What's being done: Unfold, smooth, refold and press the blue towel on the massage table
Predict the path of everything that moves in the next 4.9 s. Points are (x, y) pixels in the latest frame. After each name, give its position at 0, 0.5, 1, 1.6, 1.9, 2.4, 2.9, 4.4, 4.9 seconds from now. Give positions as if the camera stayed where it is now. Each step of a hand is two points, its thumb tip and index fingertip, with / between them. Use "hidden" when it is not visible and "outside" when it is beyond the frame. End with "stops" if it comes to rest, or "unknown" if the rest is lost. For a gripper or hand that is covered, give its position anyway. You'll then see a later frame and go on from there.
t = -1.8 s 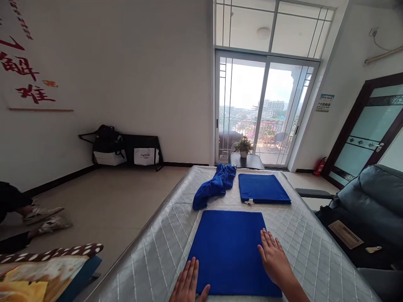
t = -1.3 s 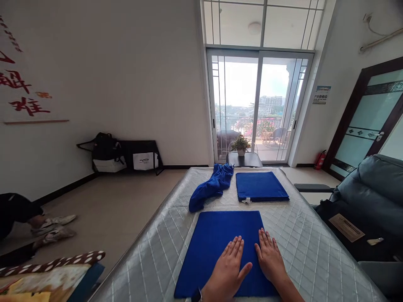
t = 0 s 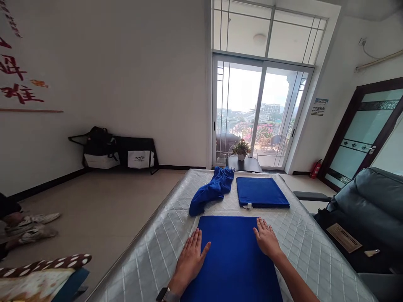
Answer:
left hand: (208, 245)/(201, 231) (208, 244)/(201, 230) (261, 238)/(257, 225) (217, 228)/(212, 218) (216, 226)/(209, 216) (213, 225)/(206, 216) (212, 225)/(202, 217) (212, 233)/(205, 222) (212, 233)/(205, 221)

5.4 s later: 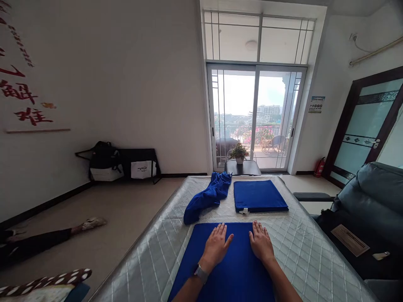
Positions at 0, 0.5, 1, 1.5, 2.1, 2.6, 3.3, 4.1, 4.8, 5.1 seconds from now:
left hand: (232, 237)/(227, 226) (250, 235)/(247, 223) (213, 231)/(208, 221) (210, 231)/(205, 221) (210, 231)/(207, 221) (208, 234)/(208, 226) (252, 240)/(251, 229) (203, 238)/(198, 227) stops

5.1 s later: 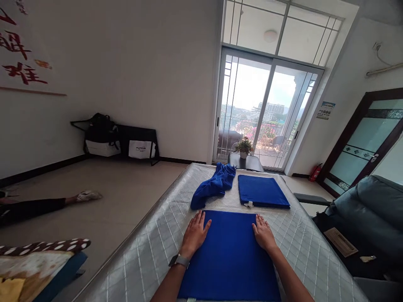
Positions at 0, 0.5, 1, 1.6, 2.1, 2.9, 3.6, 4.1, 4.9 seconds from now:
left hand: (210, 223)/(204, 213) (210, 224)/(206, 214) (246, 230)/(243, 220) (238, 224)/(234, 214) (215, 220)/(208, 210) (215, 219)/(209, 210) (236, 219)/(230, 209) (260, 226)/(259, 218) (214, 221)/(213, 212)

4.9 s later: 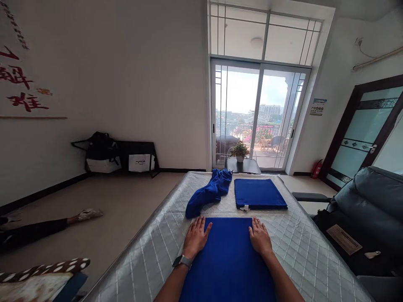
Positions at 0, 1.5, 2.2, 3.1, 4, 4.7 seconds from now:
left hand: (210, 228)/(208, 219) (217, 226)/(210, 217) (242, 250)/(240, 235) (202, 250)/(199, 235) (257, 272)/(256, 249) (200, 278)/(197, 255)
right hand: (251, 229)/(253, 218) (252, 245)/(255, 232) (252, 246)/(255, 233) (252, 245)/(255, 233) (257, 271)/(257, 252) (255, 268)/(258, 251)

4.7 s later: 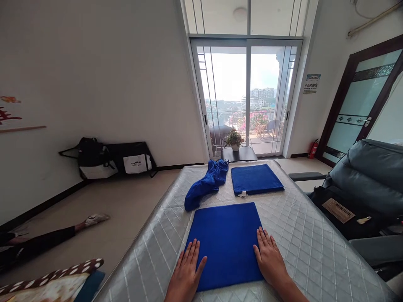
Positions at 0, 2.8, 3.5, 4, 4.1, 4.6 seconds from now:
left hand: (204, 261)/(200, 242) (210, 274)/(203, 254) (229, 240)/(224, 224) (208, 238)/(201, 225) stops
right hand: (255, 246)/(257, 231) (251, 237)/(254, 224) (253, 237)/(254, 223) (253, 236)/(254, 223) (253, 233)/(254, 220) (249, 214)/(251, 204)

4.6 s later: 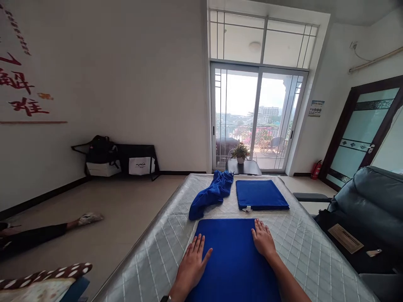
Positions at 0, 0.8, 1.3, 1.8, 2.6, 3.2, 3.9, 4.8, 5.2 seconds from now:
left hand: (210, 252)/(205, 236) (264, 235)/(260, 224) (226, 230)/(220, 220) (214, 230)/(207, 220) (214, 230)/(206, 220) (212, 228)/(203, 220) (235, 240)/(230, 227) (211, 240)/(202, 229) (225, 243)/(219, 227)
right hand: (253, 230)/(255, 220) (256, 235)/(254, 222) (254, 230)/(255, 220) (254, 230)/(255, 220) (254, 231)/(255, 220) (255, 239)/(257, 227) (255, 239)/(256, 227) (256, 245)/(258, 233) (257, 250)/(258, 236)

